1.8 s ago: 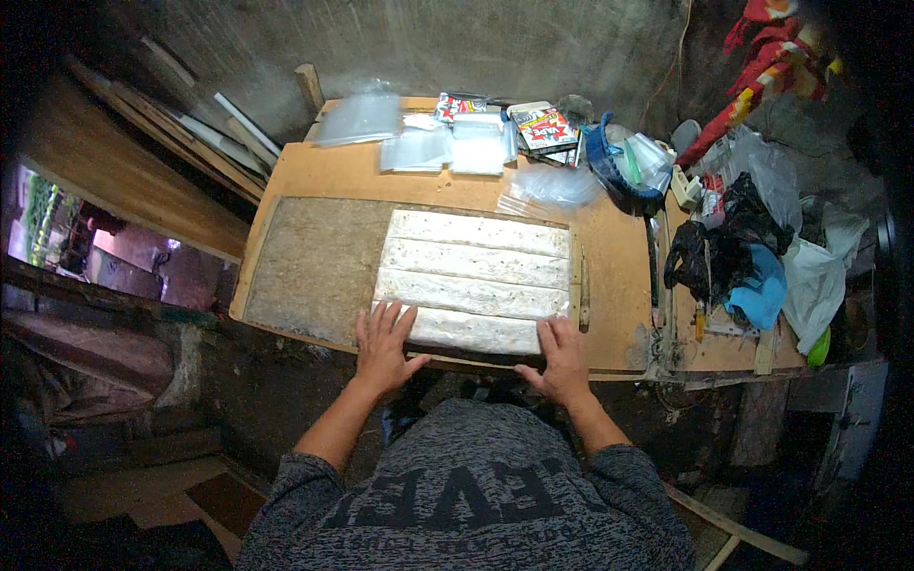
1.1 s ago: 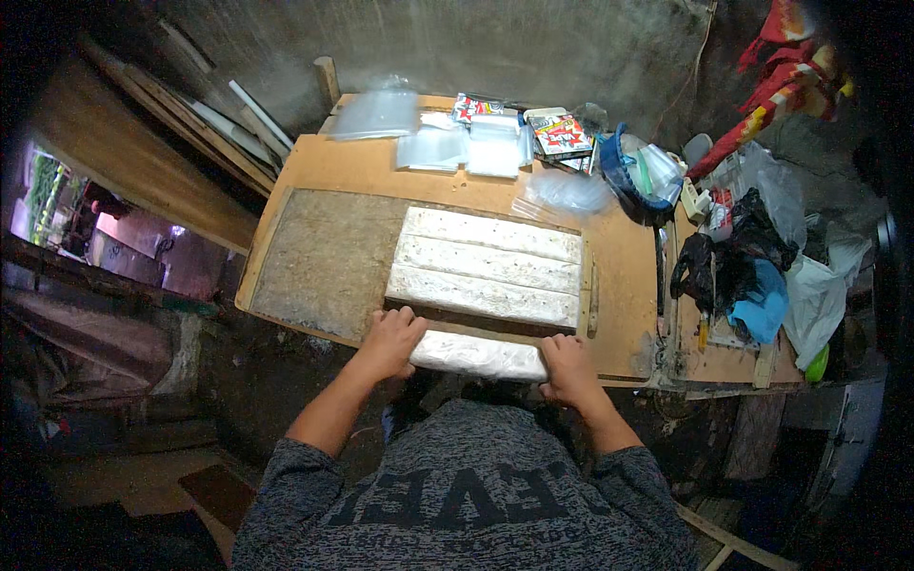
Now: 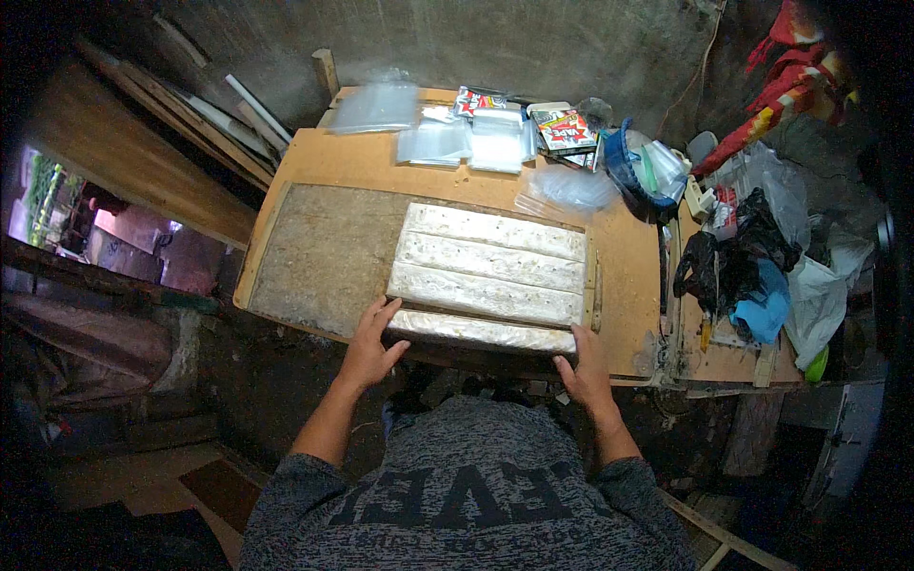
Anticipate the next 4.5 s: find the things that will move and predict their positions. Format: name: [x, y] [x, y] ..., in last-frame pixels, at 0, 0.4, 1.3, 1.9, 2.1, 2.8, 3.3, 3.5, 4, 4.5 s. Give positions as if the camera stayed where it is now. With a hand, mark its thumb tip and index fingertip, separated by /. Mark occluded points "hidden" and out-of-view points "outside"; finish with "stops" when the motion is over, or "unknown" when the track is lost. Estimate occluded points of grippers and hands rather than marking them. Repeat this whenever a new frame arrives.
left hand: [404, 345]/[398, 300] [400, 325]/[387, 295] [428, 354]/[427, 311] [440, 242]/[439, 210] [443, 241]/[442, 210] [447, 247]/[450, 210] [466, 255]/[471, 219] [437, 244]/[442, 208] [422, 234]/[418, 214] [423, 227]/[418, 205]
right hand: [557, 361]/[574, 324] [559, 346]/[577, 323] [523, 362]/[539, 329] [533, 253]/[542, 221] [529, 255]/[539, 226] [543, 249]/[544, 223] [517, 258]/[524, 220] [556, 258]/[564, 222] [557, 257]/[571, 246] [557, 250]/[570, 240]

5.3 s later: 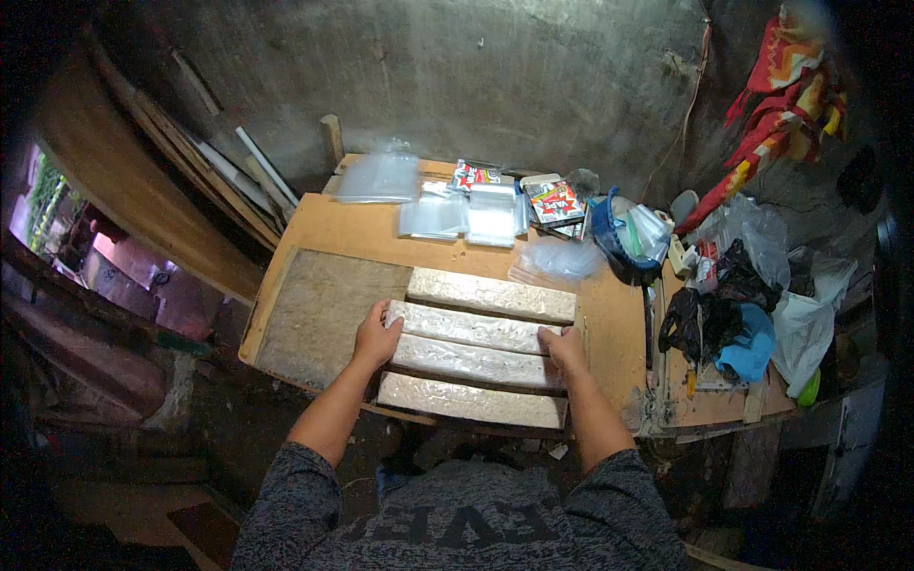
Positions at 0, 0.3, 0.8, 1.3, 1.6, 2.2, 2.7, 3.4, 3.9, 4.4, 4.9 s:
left hand: [401, 321]/[387, 301] [400, 321]/[383, 296] [402, 330]/[397, 297] [403, 331]/[395, 312] [406, 327]/[397, 309] [387, 351]/[377, 333] [392, 355]/[378, 328] [400, 360]/[394, 336] [401, 364]/[392, 339] [392, 399]/[378, 374] [389, 418]/[373, 393]
right hand: [541, 328]/[554, 330] [538, 337]/[550, 329] [565, 346]/[563, 322] [554, 357]/[560, 347] [551, 352]/[558, 342] [536, 371]/[562, 366] [540, 369]/[550, 356] [553, 381]/[558, 364] [547, 385]/[555, 372] [582, 368]/[589, 366] [590, 372]/[597, 372]

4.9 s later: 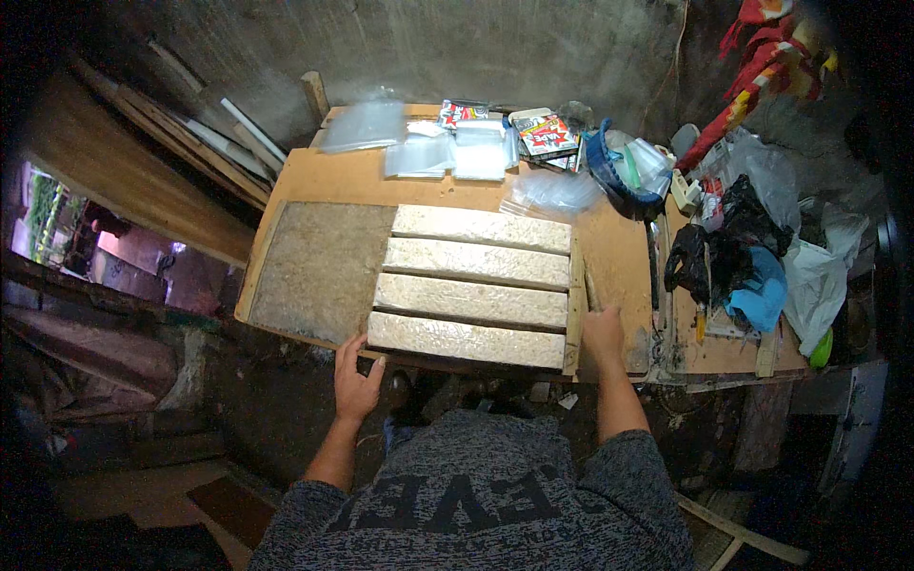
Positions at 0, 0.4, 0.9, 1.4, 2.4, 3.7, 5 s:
wooden-handled poking tool: [593, 297] [612, 333] [579, 361] [510, 356] [397, 336] [538, 345] [530, 311]
left hand: [381, 362]/[364, 337] [376, 364]/[357, 340] [377, 366]/[356, 341] [382, 387]/[358, 364] [392, 437]/[373, 432] [387, 421]/[371, 416] [387, 426]/[374, 421]
right hand: [594, 311]/[602, 312] [628, 342]/[635, 337] [592, 363]/[603, 355] [535, 361]/[551, 347] [445, 334]/[455, 316] [561, 351]/[572, 340] [563, 308]/[576, 299]

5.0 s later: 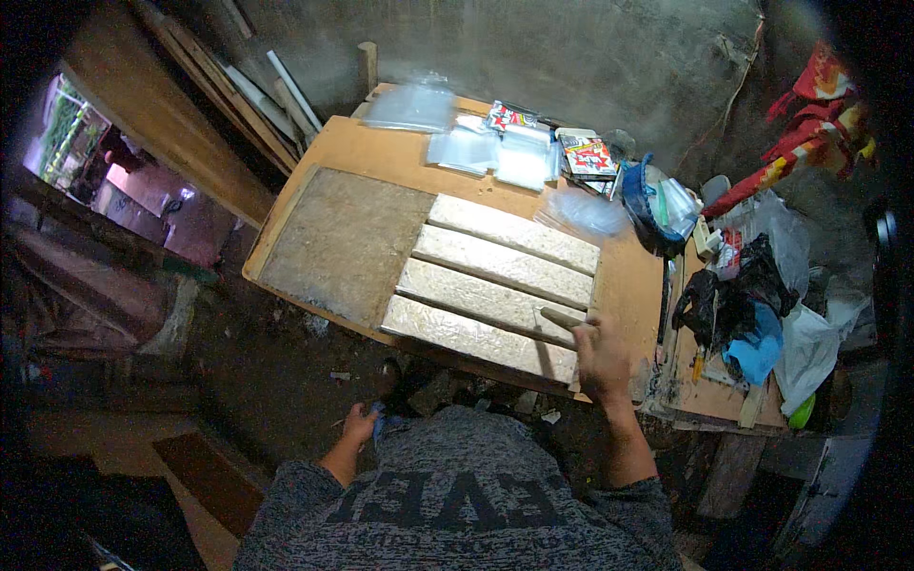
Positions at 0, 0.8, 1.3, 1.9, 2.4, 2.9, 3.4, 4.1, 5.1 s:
wooden-handled poking tool: [570, 324] [498, 290] [463, 277] [515, 300] [595, 327] [623, 317] [581, 282] [516, 242] [564, 262]
right hand: [588, 327]/[600, 321] [508, 301]/[521, 291] [474, 281]/[485, 268] [538, 298]/[551, 292] [604, 337]/[613, 330] [634, 328]/[642, 327] [594, 288]/[604, 284] [529, 250]/[541, 245] [572, 265]/[580, 265]

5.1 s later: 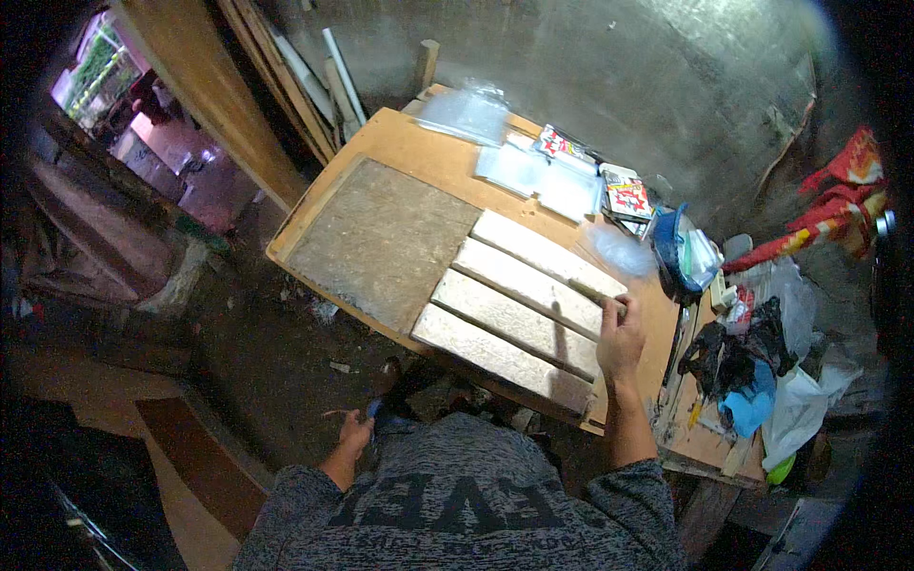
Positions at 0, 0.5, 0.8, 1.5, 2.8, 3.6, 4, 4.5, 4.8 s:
wooden-handled poking tool: [598, 297] [635, 334] [666, 335] [598, 274] [576, 260] [643, 318] [639, 300] [647, 286] [626, 280]
left hand: [373, 419]/[357, 408] [376, 406]/[359, 393] [374, 406]/[358, 396] [370, 423]/[354, 412] [367, 425]/[351, 417] [366, 415]/[352, 403] [366, 415]/[351, 402] [365, 420]/[349, 410] [348, 438]/[332, 426]
right hand: [606, 302]/[613, 302] [641, 342]/[646, 343] [669, 344]/[674, 344] [607, 281]/[617, 275] [596, 263]/[604, 265] [658, 322]/[663, 323] [653, 304]/[657, 304] [659, 295]/[655, 297] [632, 293]/[636, 286]

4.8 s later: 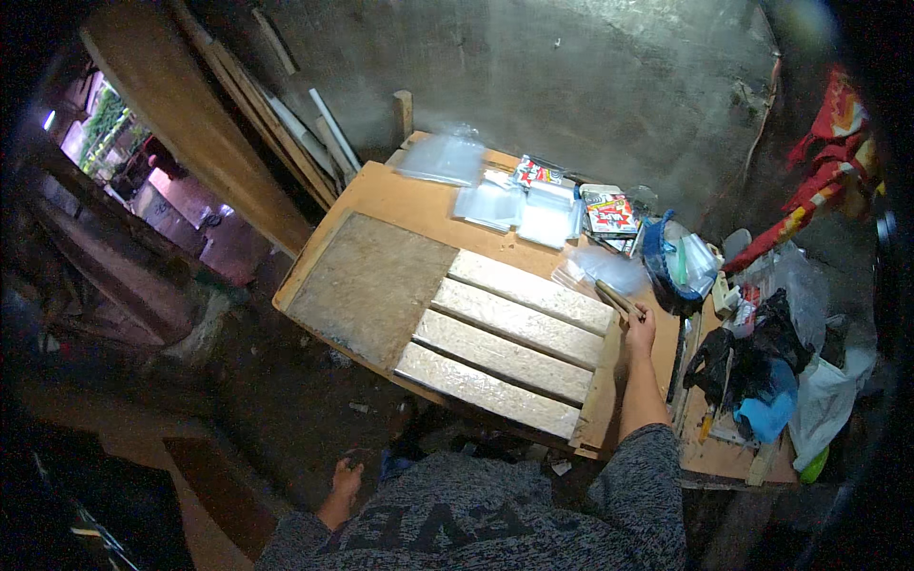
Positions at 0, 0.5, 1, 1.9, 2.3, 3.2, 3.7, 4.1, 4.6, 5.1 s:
long white wrapped tempeh block: [486, 391] [486, 391] [486, 391] [486, 391] [486, 391] [486, 388] [489, 393] [490, 398] [463, 414] [483, 355]
long white wrapped tempeh block: [501, 354] [501, 354] [501, 354] [501, 354] [501, 354] [504, 352] [506, 357] [508, 360] [455, 369] [456, 322]
long white wrapped tempeh block: [517, 321] [517, 321] [517, 321] [517, 321] [517, 321] [519, 320] [524, 324] [523, 323] [451, 325] [430, 289]
long white wrapped tempeh block: [531, 291] [531, 291] [531, 291] [531, 291] [531, 291] [533, 290] [539, 291] [538, 289] [444, 286] [406, 260]
worn wooden tray board: [441, 311] [441, 311] [441, 311] [441, 311] [441, 311] [439, 308] [435, 311] [430, 315] [366, 371] [381, 361]
left hand: [362, 468]/[349, 458] [369, 469]/[354, 461] [372, 472]/[358, 466] [355, 490]/[349, 488] [369, 441]/[374, 435] [409, 374]/[437, 370] unknown
right hand: [630, 311]/[635, 303] [638, 339]/[648, 328] [619, 391]/[621, 392] [626, 389]/[613, 398] [618, 385]/[609, 398] [600, 403]/[599, 405] [601, 421]/[596, 425] [599, 436]/[603, 413] [582, 356]/[575, 350] [548, 269]/[538, 264]

